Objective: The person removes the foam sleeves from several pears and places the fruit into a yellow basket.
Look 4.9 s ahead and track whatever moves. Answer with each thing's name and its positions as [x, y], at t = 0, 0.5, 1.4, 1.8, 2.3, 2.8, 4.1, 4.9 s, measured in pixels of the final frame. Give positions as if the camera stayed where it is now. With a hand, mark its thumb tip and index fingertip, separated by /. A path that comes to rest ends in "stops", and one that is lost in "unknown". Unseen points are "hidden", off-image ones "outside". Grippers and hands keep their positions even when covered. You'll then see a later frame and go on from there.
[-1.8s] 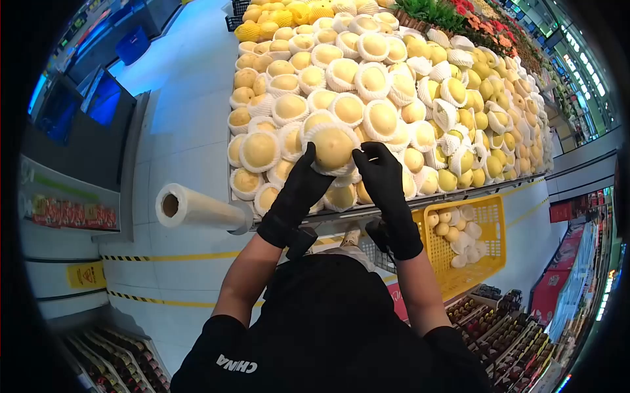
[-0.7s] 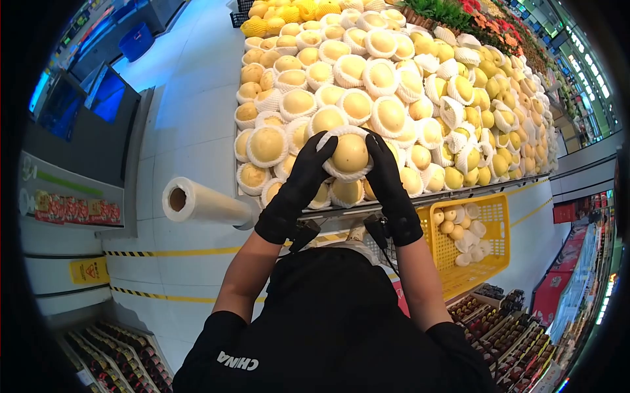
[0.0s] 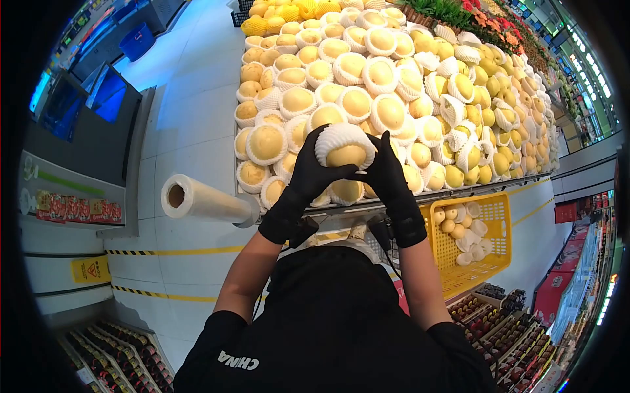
yellow pear in white foam sleeve: [345, 149] [360, 138] [337, 140] [343, 143] [340, 142] [324, 90] [308, 25] [298, 39]
left hand: [354, 169]/[336, 129] [329, 137]/[329, 123] [347, 161]/[329, 127] [326, 138]/[336, 134] [332, 131]/[343, 128] [331, 86]/[314, 76] [315, 31]/[299, 18] [307, 41]/[291, 31]
right hand: [382, 136]/[358, 136] [363, 149]/[367, 128] [332, 170]/[362, 124] [332, 160]/[361, 120] [330, 158]/[358, 117] [371, 131]/[379, 108] [385, 111]/[385, 94] [387, 109]/[388, 95]

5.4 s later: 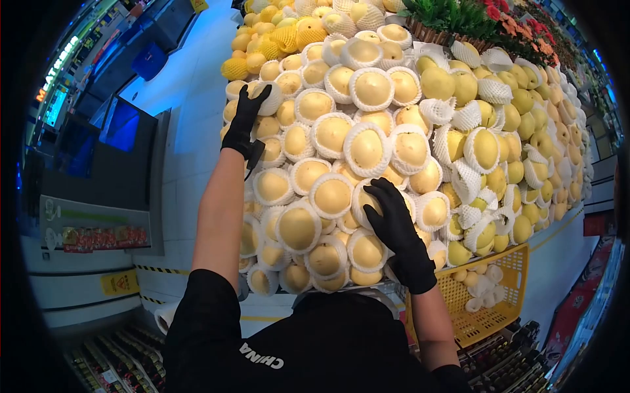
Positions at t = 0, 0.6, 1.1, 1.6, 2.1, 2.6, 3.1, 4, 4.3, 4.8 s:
left hand: [267, 88]/[252, 84] [278, 92]/[256, 85] [259, 91]/[245, 92] [239, 123]/[241, 120] [254, 159]/[255, 155] [266, 199]/[262, 190] [296, 261]/[294, 255] [287, 284]/[285, 277] [287, 285]/[286, 279] [321, 294]/[322, 288]
right hand: [367, 209]/[370, 190] [371, 212]/[372, 193] [379, 219]/[381, 202] [366, 231]/[368, 215] [364, 243]/[366, 230] [363, 249]/[364, 244] [364, 263]/[371, 271] [359, 287]/[363, 294] [359, 292]/[364, 302] [386, 302]/[387, 307]

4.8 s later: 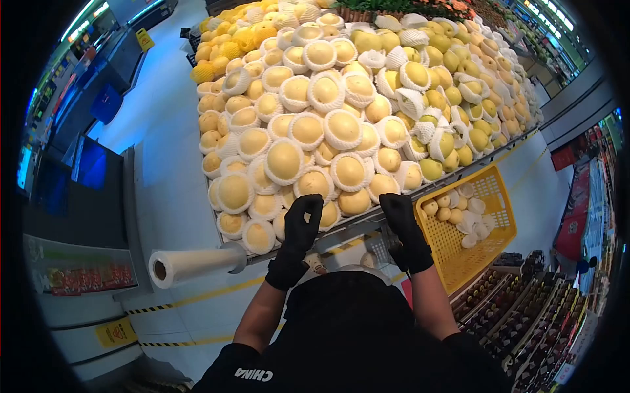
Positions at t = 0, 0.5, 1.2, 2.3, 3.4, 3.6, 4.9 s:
pale yellow pear: [456, 215] [456, 215] [456, 215] [456, 215] [455, 218] [464, 215] [471, 217]
left hand: [320, 206]/[319, 199] [383, 205]/[384, 200] [430, 216]/[429, 214] [443, 220]/[440, 221] [444, 222]/[442, 222] [452, 222]/[449, 221] [445, 207]/[446, 207]
right hand: [381, 196]/[384, 206] [439, 217]/[438, 223] [467, 239]/[466, 234] [459, 216]/[454, 220] [456, 214]/[458, 213] [459, 218]/[468, 210] [481, 212]/[473, 205]

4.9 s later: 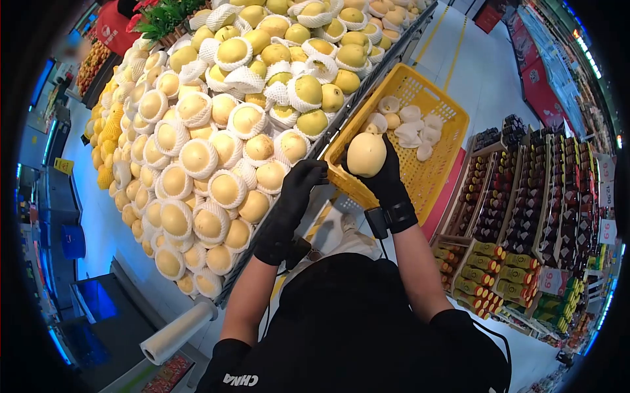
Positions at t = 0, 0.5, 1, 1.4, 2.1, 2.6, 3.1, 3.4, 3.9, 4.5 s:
pale yellow pear: [366, 154] [376, 144] [380, 149] [382, 145] [376, 142] [388, 144] [364, 141] [355, 137] stops
left hand: [318, 169]/[325, 165] [339, 146]/[345, 144] [371, 144]/[365, 144] [379, 140]/[375, 139] [390, 141]/[378, 132] [360, 127]/[361, 133] [364, 131]/[362, 128] [378, 146]/[359, 125] [381, 149]/[368, 131] [380, 153]/[354, 121]
right hand: [373, 142]/[363, 139] [367, 152]/[373, 130] [397, 130]/[378, 134] [408, 133]/[390, 139] [394, 139]/[378, 138] [391, 141]/[382, 132] [410, 122]/[388, 124] [404, 125]/[385, 128] [379, 142]/[369, 128] [383, 136]/[369, 133]

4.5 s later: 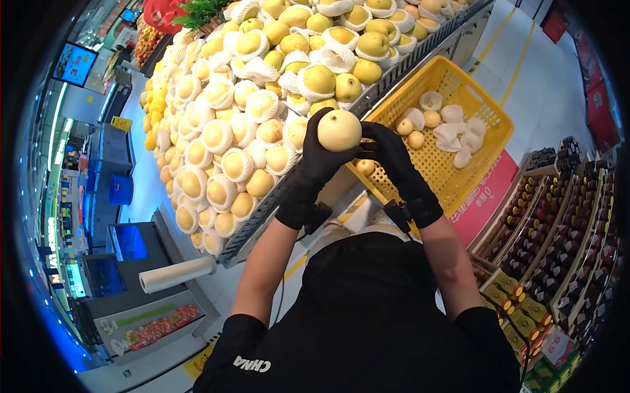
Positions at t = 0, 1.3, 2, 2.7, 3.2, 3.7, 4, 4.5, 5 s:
pale yellow pear: [339, 132] [323, 147] [336, 148] [310, 148] [255, 167] [214, 171] [210, 171] [207, 167] [212, 163]
white foam net sleeve: [447, 136] [447, 136] [447, 136] [441, 118] [378, 96] [228, 117] [212, 129] [200, 129] [205, 137]
left hand: [358, 150]/[335, 113] [311, 146]/[332, 142] [328, 148]/[335, 145] [295, 150]/[314, 145] [250, 173]/[258, 156] [227, 177]/[208, 158] [224, 185]/[200, 160] [195, 153]/[187, 141] [190, 147]/[197, 141]
right hand: [371, 131]/[359, 127] [414, 141]/[412, 139] [438, 148]/[442, 142] [440, 132]/[442, 128] [371, 115]/[372, 105] [220, 145]/[228, 136] [203, 172]/[215, 148] [198, 174]/[205, 145] [201, 157]/[210, 138]

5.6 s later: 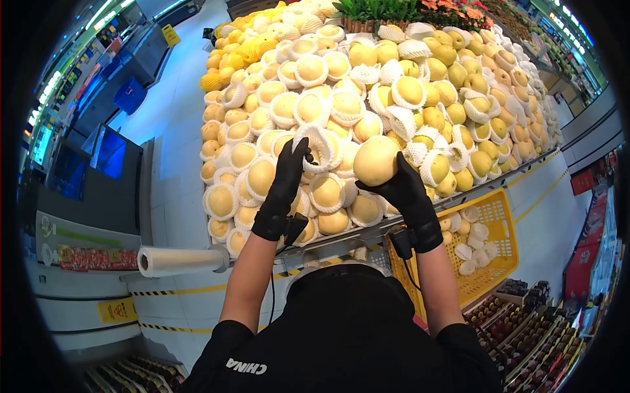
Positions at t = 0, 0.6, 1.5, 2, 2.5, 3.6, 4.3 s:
pale yellow pear: [377, 161] [349, 159] [341, 153] [346, 156] [335, 160] [320, 163] [315, 163]
left hand: [305, 140]/[309, 147] [328, 146]/[329, 137] [328, 155]/[331, 141] [318, 150]/[322, 144] [329, 160]/[324, 144] [301, 165]/[316, 153] [318, 164]/[311, 152]
right hand: [384, 164]/[377, 148] [341, 179]/[360, 131] [334, 178]/[354, 134] [341, 175]/[359, 136] [332, 182]/[347, 141] [346, 165]/[345, 158] [340, 166]/[344, 147]

